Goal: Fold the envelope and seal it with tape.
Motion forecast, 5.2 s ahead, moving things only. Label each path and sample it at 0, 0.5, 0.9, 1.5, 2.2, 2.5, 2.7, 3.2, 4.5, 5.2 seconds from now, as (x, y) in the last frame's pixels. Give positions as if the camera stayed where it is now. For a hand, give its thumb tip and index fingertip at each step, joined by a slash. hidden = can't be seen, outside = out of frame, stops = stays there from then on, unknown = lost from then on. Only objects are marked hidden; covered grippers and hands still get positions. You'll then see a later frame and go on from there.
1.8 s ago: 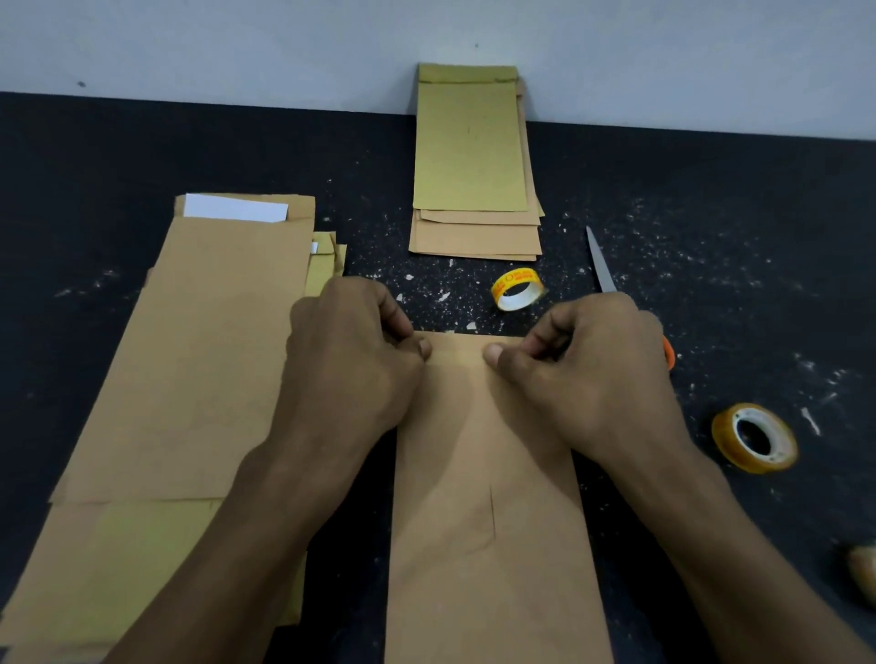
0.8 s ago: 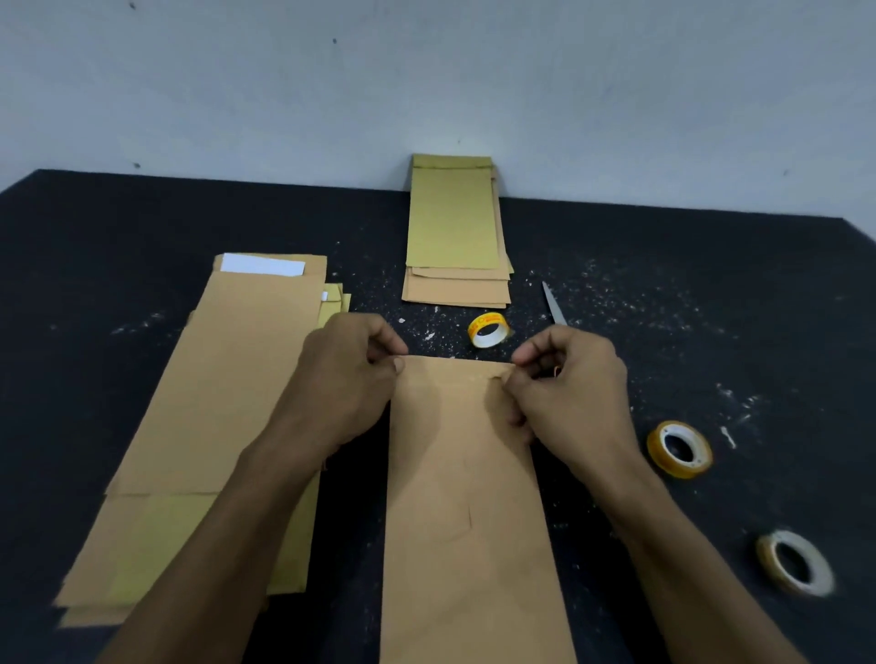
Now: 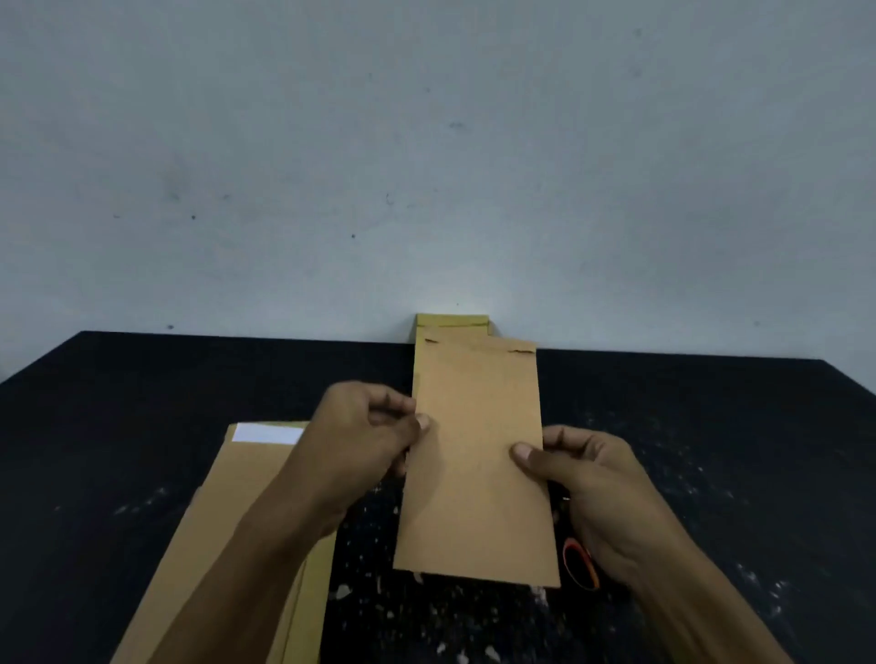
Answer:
brown paper envelope: (476, 455) (455, 356) (451, 353) (412, 370) stops
brown paper envelope: hidden hidden hidden (236, 554) (189, 553) (209, 571) (217, 575) (236, 582) (230, 555) (311, 402)
white paper insert: (267, 434) (267, 434) (267, 434) (277, 428) (315, 396) (364, 401) (375, 402) (386, 420) (387, 408) (428, 387)
left hand: (424, 414)/(424, 411) (420, 359)/(416, 363) (424, 352)/(416, 344) (264, 450)/(232, 443) (231, 453)/(227, 432) (256, 457)/(261, 422) (260, 457)/(269, 416) (275, 465)/(293, 427) (278, 444)/(298, 413) (268, 365)/(344, 442)
right hand: (513, 451)/(508, 450) (479, 369)/(485, 371) (472, 361)/(497, 354) (368, 484)/(370, 477) (366, 422)/(367, 384) (375, 388)/(359, 351) (383, 395)/(374, 353) (386, 442)/(370, 373) (363, 477)/(390, 427) (370, 414)/(386, 383)

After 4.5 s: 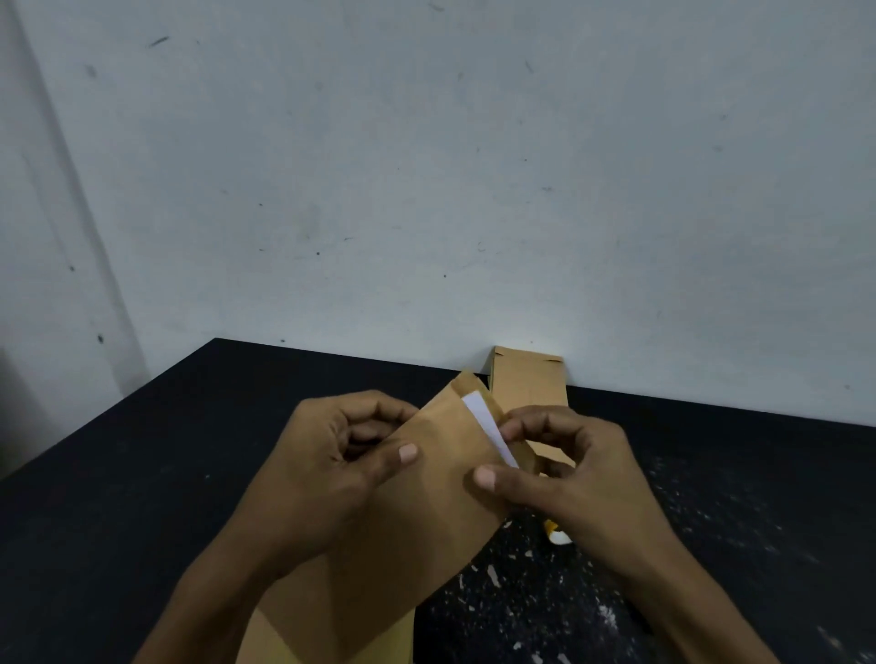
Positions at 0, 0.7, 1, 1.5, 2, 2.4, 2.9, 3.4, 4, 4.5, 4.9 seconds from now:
brown paper envelope: (404, 513) (452, 412) (433, 432) (446, 447) (484, 423) (525, 510) (562, 628) outside outside outside outside
white paper insert: (490, 427) (521, 415) hidden hidden hidden hidden hidden hidden hidden hidden hidden
left hand: (413, 444)/(431, 421) (405, 382)/(447, 453) (400, 342)/(446, 396) (424, 360)/(453, 414) (514, 438)/(493, 326) (516, 423)/(521, 395) (508, 529)/(516, 500) (489, 560)/(512, 551) (552, 511)/(550, 504) (599, 511)/(580, 527) (577, 504)/(567, 526)
right hand: (478, 478)/(494, 443) (478, 430)/(492, 406) (471, 466)/(476, 455) (465, 477)/(463, 432) (500, 443)/(517, 443) (597, 409)/(616, 376) (599, 540)/(583, 513) (602, 592)/(572, 567) (604, 595)/(577, 578) stops

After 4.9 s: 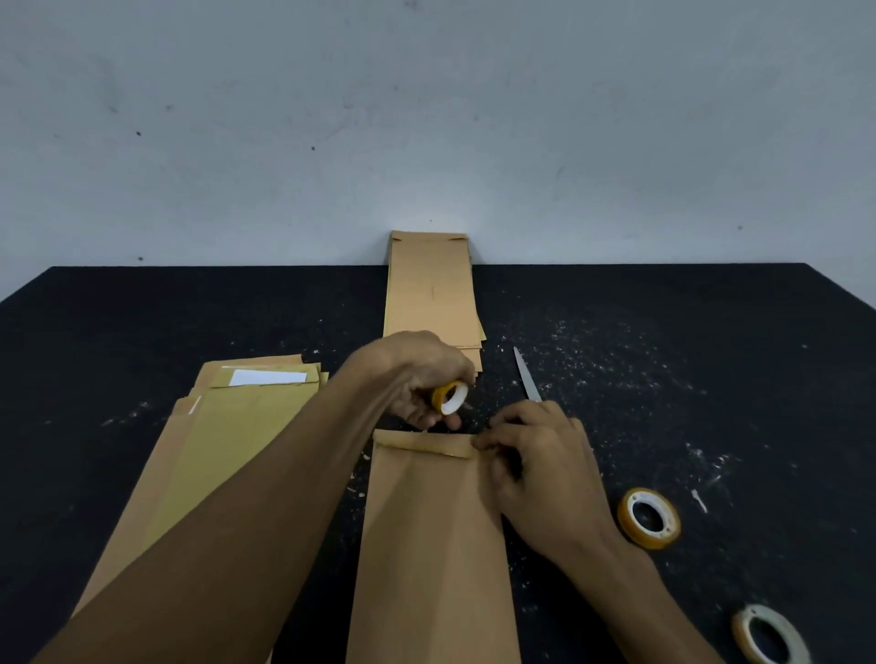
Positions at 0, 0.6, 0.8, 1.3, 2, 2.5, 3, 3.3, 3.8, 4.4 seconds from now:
small yellow tape roll: (449, 397) (436, 389) (447, 405) (445, 393) (453, 393) (447, 401) (451, 449) (442, 458) (368, 427) (306, 518)
orange and black scissors: (532, 392) (532, 392) (532, 392) (532, 392) (532, 392) (532, 392) (536, 416) (542, 410) (463, 416) (441, 501)
strip of clear tape: hidden hidden hidden hidden hidden hidden hidden hidden (353, 316) (360, 392)
left hand: (472, 378)/(464, 400) (441, 364)/(463, 349) (449, 382)/(462, 355) (437, 376)/(449, 328) (451, 364)/(419, 275) (446, 376)/(385, 255) (444, 415)/(416, 290) (446, 419)/(420, 292) (378, 391)/(347, 259) (334, 469)/(377, 341)
right hand: (499, 460)/(475, 449) (491, 444)/(473, 416) (454, 434)/(459, 398) (445, 404)/(434, 413) (461, 398)/(448, 412) (460, 397)/(448, 438) (528, 432)/(543, 423) (544, 429)/(545, 426) (459, 465)/(448, 427) (459, 556)/(431, 511)

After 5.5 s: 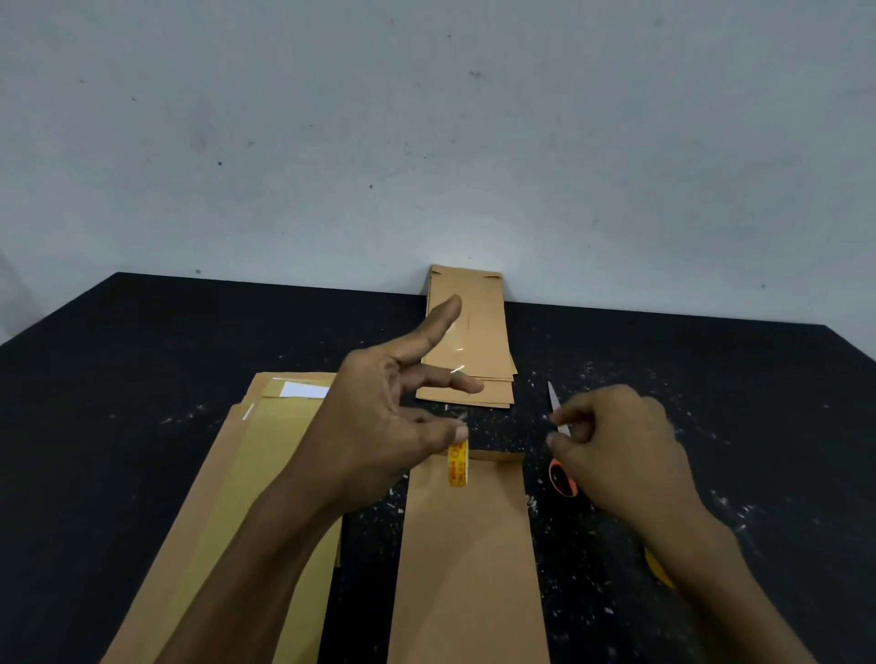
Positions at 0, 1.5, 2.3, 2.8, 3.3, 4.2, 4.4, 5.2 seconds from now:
small yellow tape roll: (458, 463) (458, 420) (455, 431) stops
strip of clear tape: (456, 353) hidden (452, 330) (460, 313) (466, 303) (480, 385) (481, 403) (468, 456)
left hand: (466, 431)/(461, 298) (464, 414)/(441, 412) (431, 304)/(448, 279) (419, 282)/(445, 266) (430, 295)/(445, 263) (443, 389)/(462, 398) (442, 398)/(450, 417) (437, 442)/(439, 457)
right hand: (539, 434)/(547, 419) (484, 404)/(479, 406) (475, 359)/(475, 356) (471, 344)/(473, 351) (489, 328)/(489, 328) (524, 379)/(523, 385) (515, 396)/(512, 405) (502, 458)/(500, 468)

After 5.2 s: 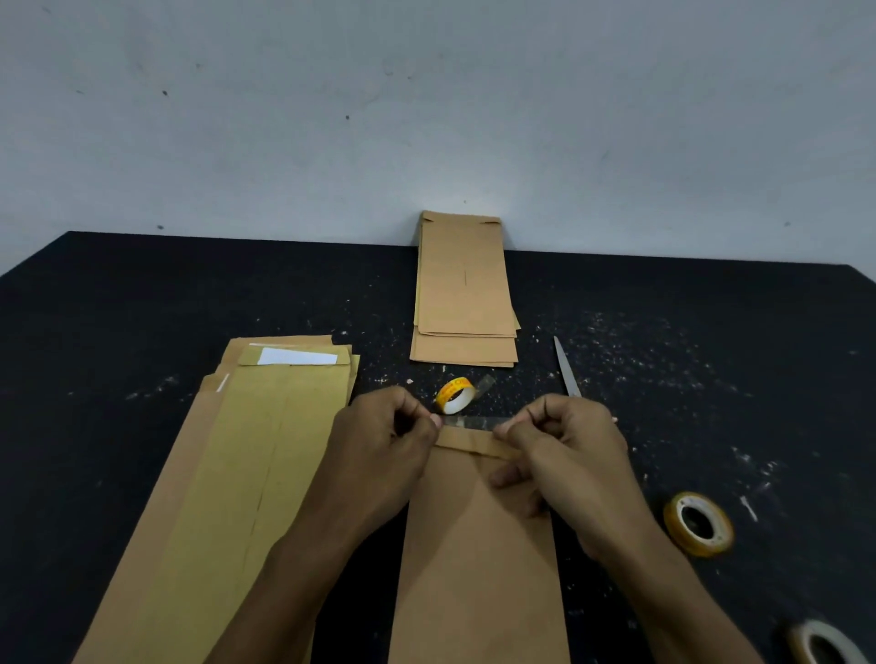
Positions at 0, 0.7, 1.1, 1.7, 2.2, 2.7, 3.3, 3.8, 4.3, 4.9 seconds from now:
brown paper envelope: (479, 550) (483, 561) (483, 550) (478, 546) (483, 561) (486, 584) (494, 601) (487, 506) (485, 310) (464, 258)
strip of clear tape: (469, 423) (477, 451) (479, 451) (478, 451) (470, 454) (477, 460) (482, 468) (479, 376) (486, 238) (461, 214)
left hand: (434, 409)/(437, 426) (466, 420)/(446, 440) (469, 432)/(449, 451) (470, 443)/(447, 459) (447, 444)/(439, 435) (448, 433)/(439, 429) (436, 442)/(440, 415) (419, 362)/(424, 342) (448, 299)/(449, 289) (433, 263)/(429, 256)
right hand: (507, 424)/(505, 435) (498, 433)/(513, 458) (502, 447)/(518, 466) (491, 450)/(510, 468) (493, 446)/(517, 467) (503, 454)/(524, 468) (544, 469)/(557, 469) (526, 487)/(514, 479) (515, 325)/(512, 318) (484, 271)/(505, 259)

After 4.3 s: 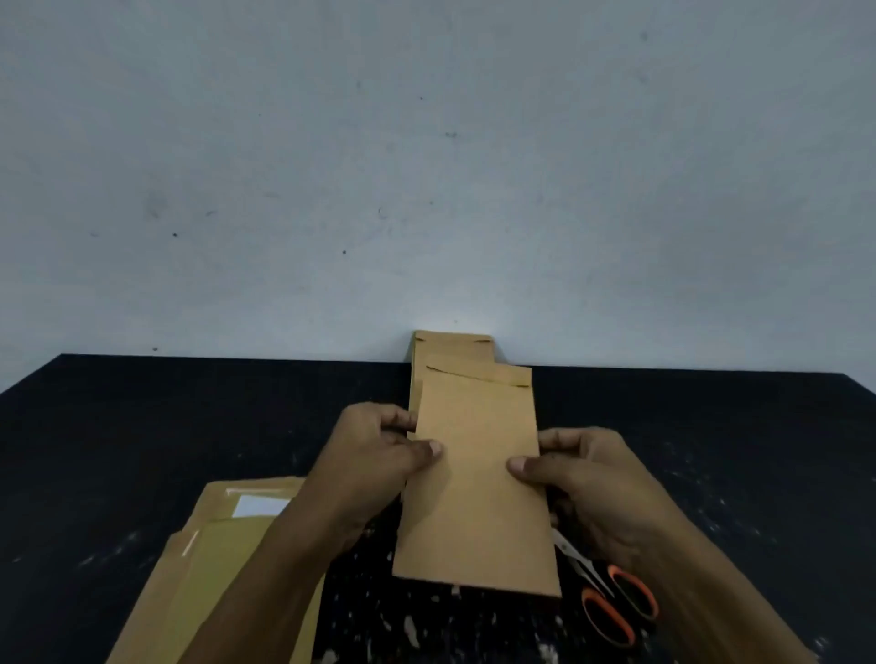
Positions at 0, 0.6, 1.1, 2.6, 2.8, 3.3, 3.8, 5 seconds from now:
brown paper envelope: (476, 472) (457, 393) (443, 392) stops
yellow-green paper envelope: (212, 575) (212, 575) (212, 575) (249, 590) (275, 577) (295, 594) (321, 612) outside
strip of clear tape: (476, 379) (452, 336) (450, 343) stops
white paper insert: (260, 507) (260, 507) hidden (319, 472) (362, 487) (369, 485) hidden hidden
left hand: (439, 440)/(440, 429) (426, 383)/(421, 378) (393, 412)/(388, 403) (219, 508)/(210, 479) (233, 520)/(242, 475) (258, 548)/(296, 482) (319, 561)/(346, 515) (472, 659)/(448, 640)
right hand: (511, 466)/(507, 457) (477, 390)/(498, 376) (461, 418)/(469, 406) (347, 509)/(344, 467) (348, 484)/(327, 430) (370, 538)/(356, 460) (393, 584)/(382, 499) (507, 631)/outside

